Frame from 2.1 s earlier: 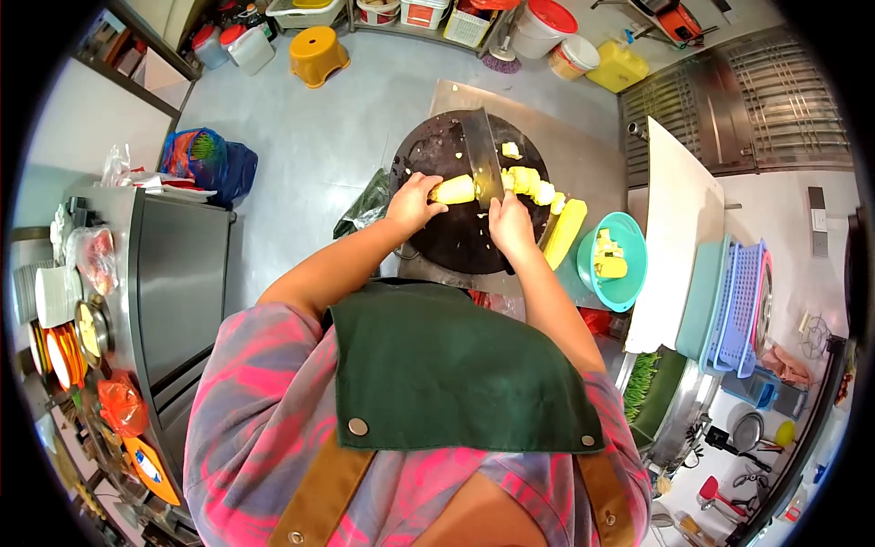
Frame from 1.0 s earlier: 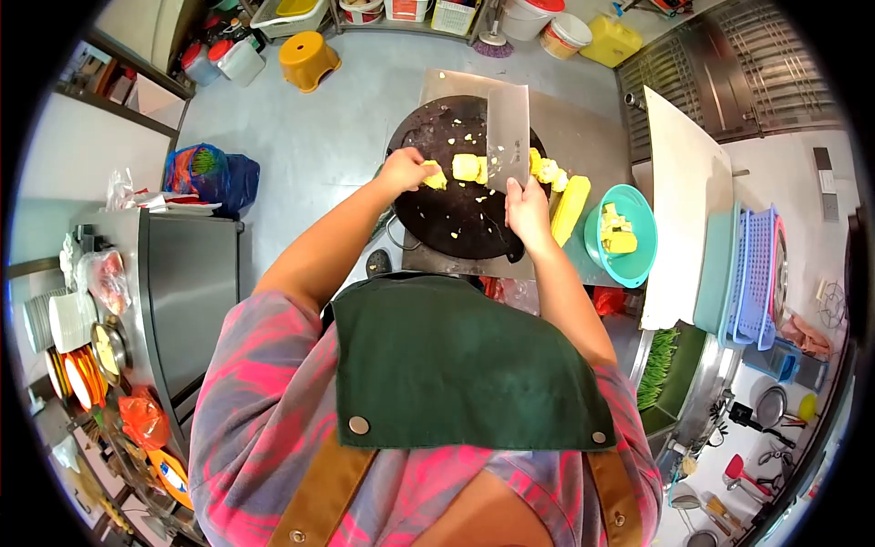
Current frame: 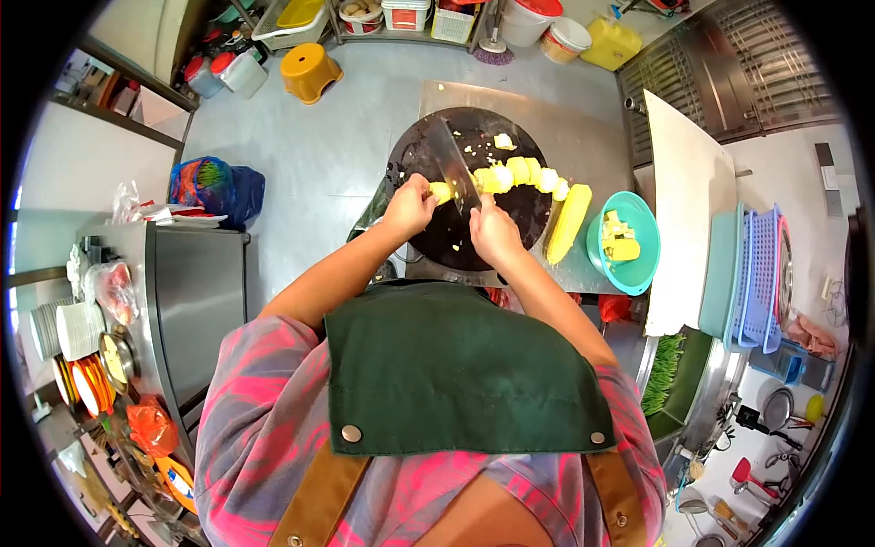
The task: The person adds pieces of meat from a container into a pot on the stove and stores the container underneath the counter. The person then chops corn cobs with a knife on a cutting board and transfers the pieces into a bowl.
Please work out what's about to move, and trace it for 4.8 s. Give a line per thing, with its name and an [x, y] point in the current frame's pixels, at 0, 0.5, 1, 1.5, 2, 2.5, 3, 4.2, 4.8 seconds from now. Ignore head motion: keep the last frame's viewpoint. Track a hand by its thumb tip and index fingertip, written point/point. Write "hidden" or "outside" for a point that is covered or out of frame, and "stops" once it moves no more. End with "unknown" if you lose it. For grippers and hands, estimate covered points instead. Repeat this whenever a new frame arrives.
steel cleaver: [454, 167] [445, 168] [450, 168] [509, 174] [529, 199] [510, 241] [512, 246] [528, 229] [588, 269]
yellow corn cob: [439, 193] [438, 190] [435, 196] [433, 190] [420, 194] stops
small corn end piece: hidden hidden hidden [456, 189] [484, 212] [478, 220] [481, 220] [472, 216] hidden
left hand: [434, 197]/[425, 188] [442, 193]/[427, 188] [434, 193]/[427, 186] [447, 196]/[446, 176] [481, 224]/[487, 204] [482, 230]/[479, 215] [483, 228]/[470, 218] [461, 215]/[464, 206] [485, 218]/[481, 218]
right hand: [476, 209]/[484, 201] [465, 210]/[468, 208] [464, 201]/[470, 205] [519, 216]/[526, 211] [537, 243]/[545, 246] [527, 281]/[532, 279] [528, 282]/[532, 283] [540, 274]/[545, 272] [582, 305]/[584, 304]

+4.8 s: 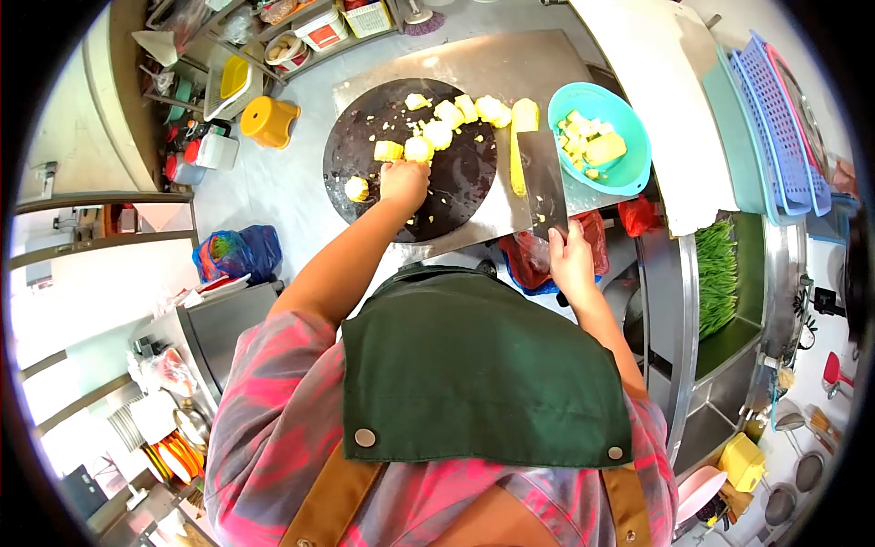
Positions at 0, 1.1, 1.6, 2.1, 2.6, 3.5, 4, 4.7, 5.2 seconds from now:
steel cleaver: [544, 186] [640, 218] [377, 157] [323, 175] [329, 170] [327, 170] [338, 172] [347, 165] [348, 148]
yellow corn cob: [357, 189] [357, 189] [357, 189] [353, 189] [358, 187] [353, 181] [370, 179] [372, 181] [380, 183]
left hand: [423, 182]/[422, 183] [558, 228]/[569, 222] [333, 204]/[332, 201] [343, 200]/[342, 201] [355, 189]/[347, 193] [349, 187]/[343, 188] [360, 189]/[356, 185] [368, 181]/[360, 178] [369, 184]/[366, 189]
right hand: [553, 229]/[560, 227] [625, 263]/[625, 261] [422, 196]/[430, 185] [359, 190]/[362, 183] [362, 181]/[370, 173] [365, 197]/[368, 186] [378, 205]/[379, 196] [384, 199]/[389, 191] [377, 182]/[387, 170]

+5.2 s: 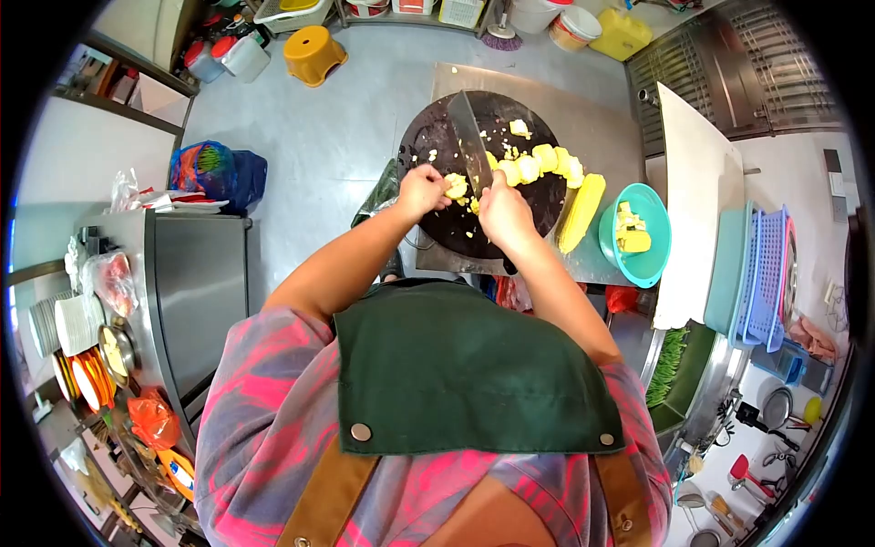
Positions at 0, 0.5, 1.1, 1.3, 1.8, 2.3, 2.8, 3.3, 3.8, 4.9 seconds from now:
steel cleaver: [470, 144] [448, 152] [481, 144] [505, 137] [544, 198] [486, 190] [454, 100] [478, 130] [452, 119] [445, 205]
round corn chunk: [489, 161] [489, 161] [489, 161] [489, 161] [490, 161] [446, 158] [450, 179] [446, 180] [450, 183] hidden
round corn chunk: [509, 172] [509, 172] [509, 172] [509, 172] [509, 172] [509, 172] [509, 172] [509, 172] [509, 172] [402, 140]
left hand: [450, 181]/[444, 184] [445, 187]/[439, 188] [451, 187]/[442, 180] [464, 183]/[461, 173] [484, 166]/[489, 152] [440, 158]/[434, 154] [410, 185]/[409, 181] [447, 182]/[451, 162] [440, 180]/[436, 181] [413, 149]/[394, 128]
right hand: [485, 192]/[495, 185] [471, 199]/[476, 193] [486, 186]/[491, 189] [518, 184]/[525, 181] [553, 242]/[560, 238] [505, 227]/[511, 224] [479, 156]/[492, 155] [497, 173]/[505, 170] [474, 184]/[479, 180] [476, 235]/[483, 233]

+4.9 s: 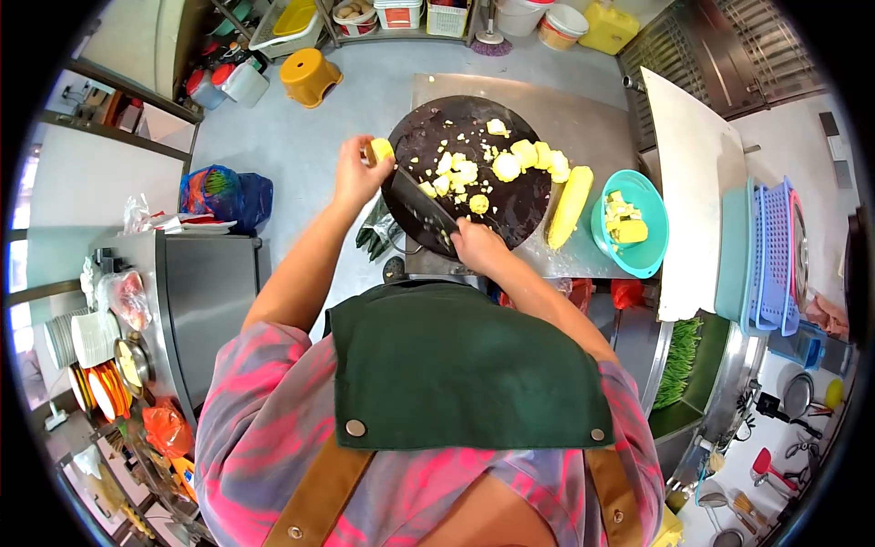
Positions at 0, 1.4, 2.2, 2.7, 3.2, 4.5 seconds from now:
steel cleaver: [424, 208] [445, 158] [433, 148] [581, 157] [431, 207] [465, 137]
round corn chunk: [380, 150] [440, 186] [441, 183] hidden hidden hidden
round corn chunk: [506, 165] [506, 165] [506, 165] [512, 166] [425, 126] [448, 177]
left hand: [388, 158]/[369, 140] [447, 205]/[426, 173] [439, 193]/[429, 184] [506, 184]/[509, 158] [429, 141]/[410, 120] [448, 196]/[440, 169]
right hand: [456, 235]/[464, 233] [473, 201]/[478, 196] [461, 196]/[466, 191] [578, 203]/[579, 202] [467, 234]/[476, 234] [491, 182]/[501, 180]

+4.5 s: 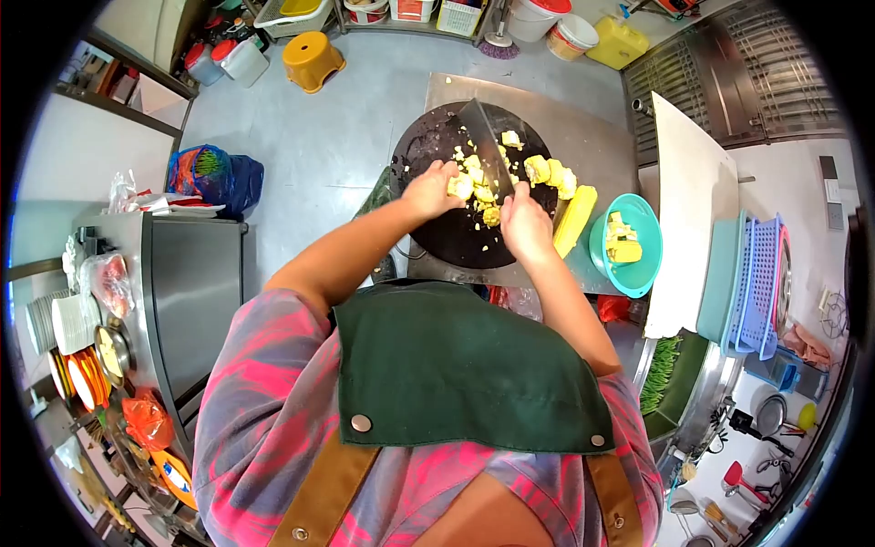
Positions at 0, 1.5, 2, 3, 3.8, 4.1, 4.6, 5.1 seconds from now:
steel cleaver: [487, 149] [459, 216] [445, 159] [473, 162] [490, 151] [620, 168] [535, 208] [468, 172]
round corn chunk: [537, 168] [441, 113] [445, 189] [459, 189] [458, 192] hidden hidden hidden
round corn chunk: [554, 172] [554, 172] [554, 172] [554, 172] [554, 172] [554, 172] [503, 113] [445, 191]
left hand: [460, 205]/[454, 177] [440, 115]/[427, 100] [434, 191]/[430, 189] [450, 192]/[444, 181] [454, 191]/[446, 189] [537, 159]/[549, 152] [505, 122]/[497, 103] [439, 194]/[434, 188]
right hand: [509, 199]/[517, 196] [487, 256]/[493, 253] [479, 198]/[487, 196] [497, 211]/[504, 209] [508, 194]/[515, 190] [606, 217]/[612, 214] [548, 256]/[553, 253] [495, 216]/[502, 212]

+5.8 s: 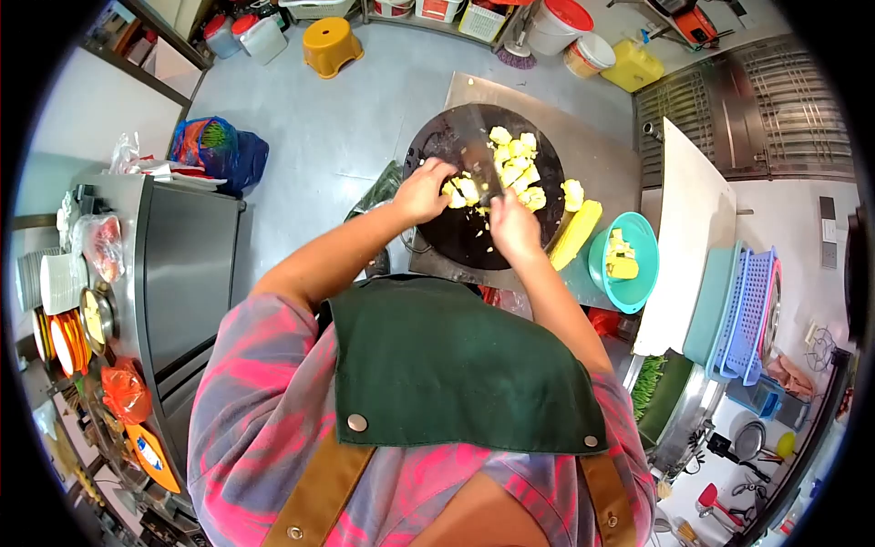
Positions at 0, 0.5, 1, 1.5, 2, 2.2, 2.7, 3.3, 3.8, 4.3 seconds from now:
steel cleaver: [476, 157] [482, 178] [469, 162] [466, 160] [460, 157] [507, 162] [513, 246] [489, 240] [630, 291] [577, 300]
handful of chopped corn: hidden hidden hidden hidden hidden [480, 184] [504, 203] [507, 206] [652, 265] [638, 257]
left hand: [448, 195]/[451, 173] [467, 207]/[459, 180] [455, 204]/[449, 191] [457, 197]/[450, 182] [456, 199]/[452, 186] [456, 198]/[447, 167] [482, 240]/[517, 200] [508, 234]/[525, 207] [647, 286]/[660, 266] [540, 125]/[537, 125]
right hand: [496, 200]/[505, 198] [503, 224]/[510, 224] [492, 210]/[500, 209] [485, 208]/[490, 206] [477, 202]/[482, 203] [513, 206]/[519, 206] [497, 276]/[496, 277] [479, 253]/[481, 251] [620, 305]/[618, 305] [568, 337]/[566, 336]

